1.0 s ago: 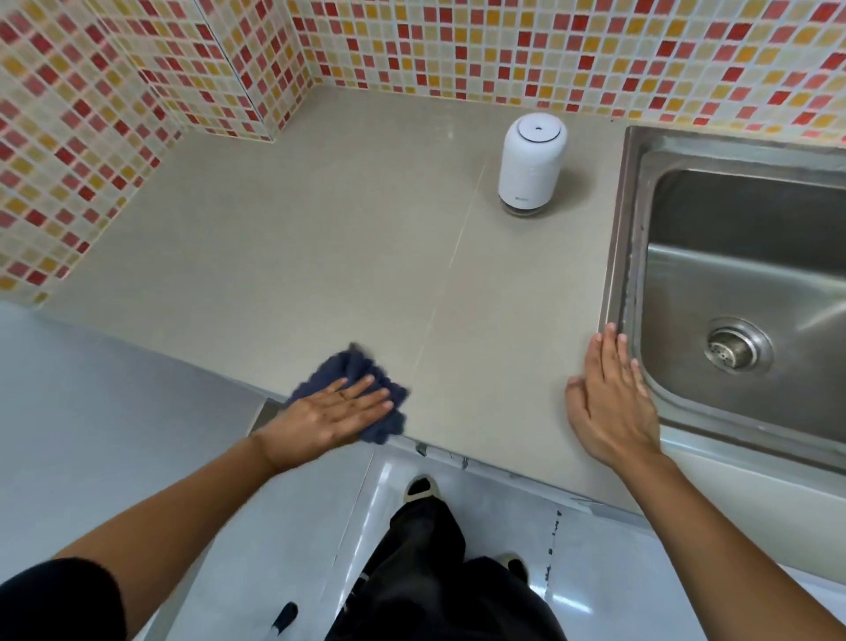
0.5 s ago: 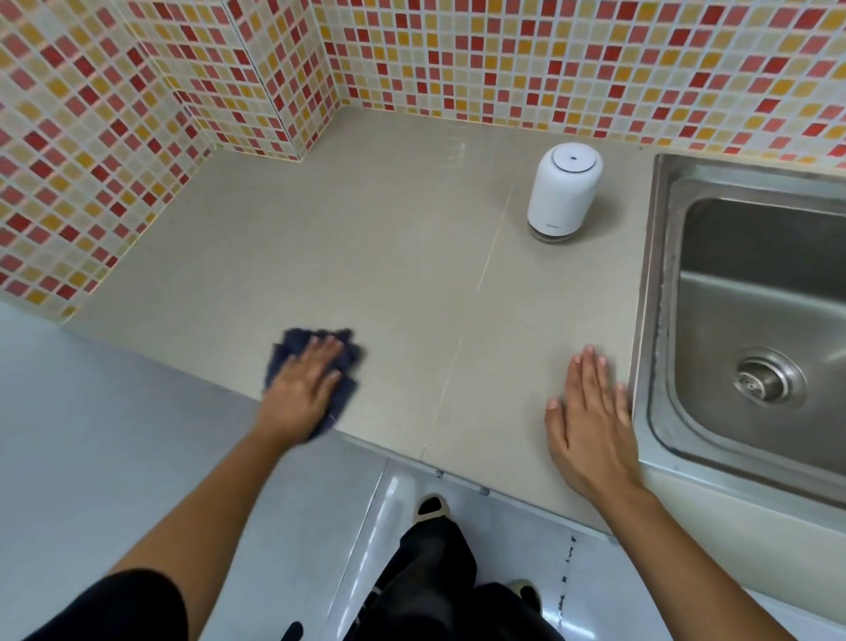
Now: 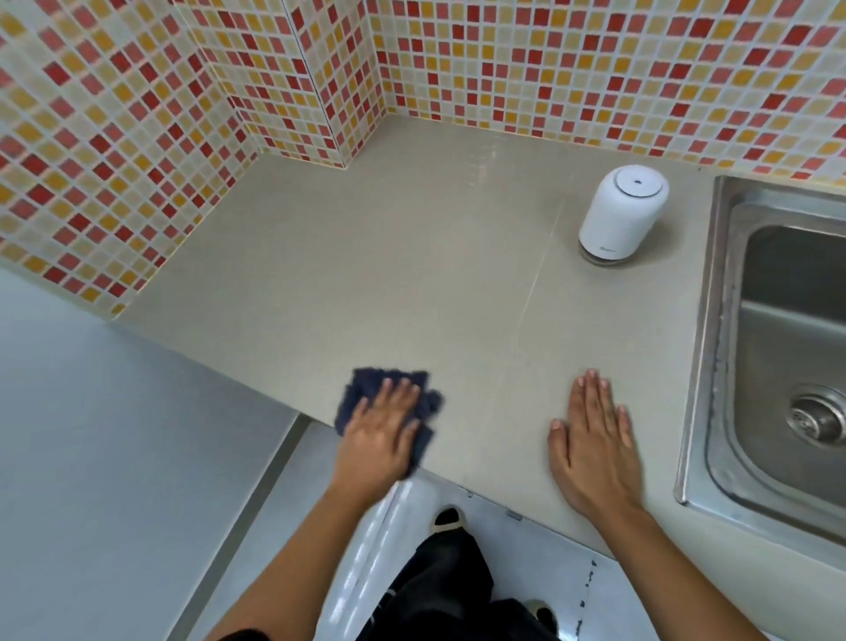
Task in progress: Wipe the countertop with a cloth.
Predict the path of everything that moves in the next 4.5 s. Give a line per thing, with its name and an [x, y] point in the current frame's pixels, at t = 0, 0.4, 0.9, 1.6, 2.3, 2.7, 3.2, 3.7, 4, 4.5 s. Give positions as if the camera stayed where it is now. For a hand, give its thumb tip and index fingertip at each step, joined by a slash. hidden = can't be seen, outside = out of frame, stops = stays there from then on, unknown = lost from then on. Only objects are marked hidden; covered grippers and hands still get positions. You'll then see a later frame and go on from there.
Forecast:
dark blue cloth: [389, 411] [370, 336] [440, 282] [393, 317] [284, 392] [423, 439] outside outside outside outside
left hand: [411, 418]/[410, 389] [398, 327]/[389, 304] [480, 283]/[478, 260] [423, 318]/[420, 296] [307, 391]/[288, 382] [463, 438]/[437, 391] outside outside outside unknown
right hand: [561, 422]/[589, 378] [558, 413]/[584, 374] [660, 411]/[704, 386] [530, 388]/[557, 345] [472, 405]/[490, 359] [536, 392]/[528, 371] outside outside outside unknown

